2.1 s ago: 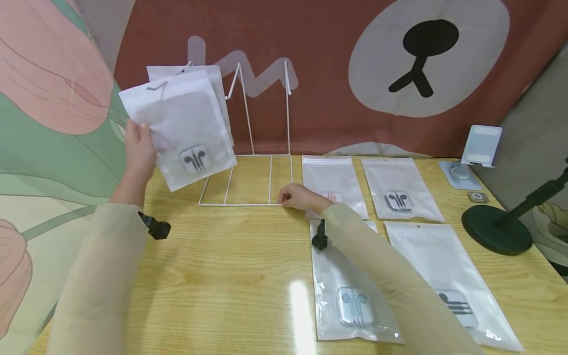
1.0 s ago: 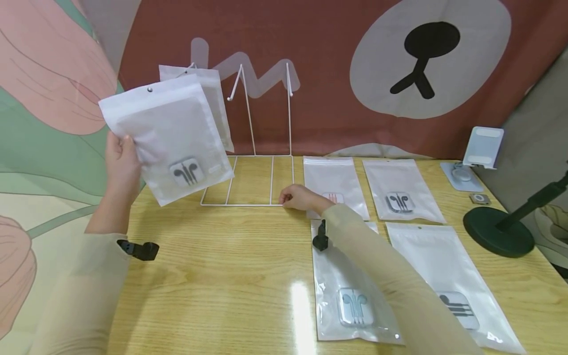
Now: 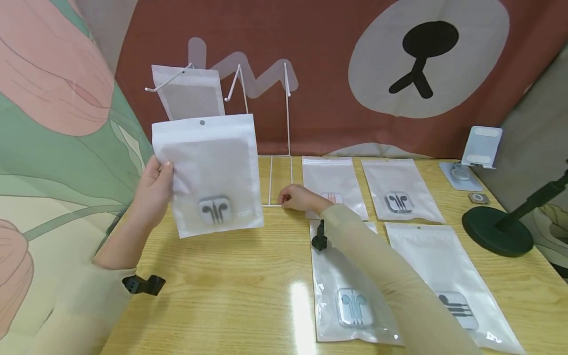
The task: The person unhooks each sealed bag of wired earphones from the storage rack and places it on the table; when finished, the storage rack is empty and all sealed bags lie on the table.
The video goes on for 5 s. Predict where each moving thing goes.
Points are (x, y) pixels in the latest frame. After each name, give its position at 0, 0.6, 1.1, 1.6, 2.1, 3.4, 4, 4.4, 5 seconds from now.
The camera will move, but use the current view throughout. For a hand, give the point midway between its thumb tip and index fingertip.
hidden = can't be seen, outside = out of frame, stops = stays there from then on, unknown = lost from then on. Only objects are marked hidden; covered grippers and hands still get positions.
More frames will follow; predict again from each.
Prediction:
white sealed bag of dark gray earphones: (209, 176) (228, 212) (235, 238) (245, 259) (256, 268) (262, 267) stops
left hand: (174, 157) (197, 185) (208, 209) (219, 234) (224, 247) (225, 226) (199, 146) (186, 120) (190, 104)

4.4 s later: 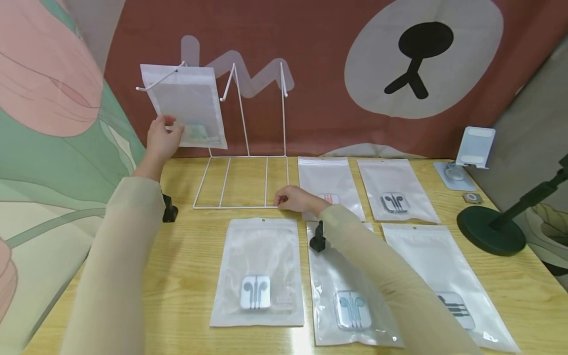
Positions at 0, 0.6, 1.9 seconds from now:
left hand: (179, 120) (183, 104) (184, 97)

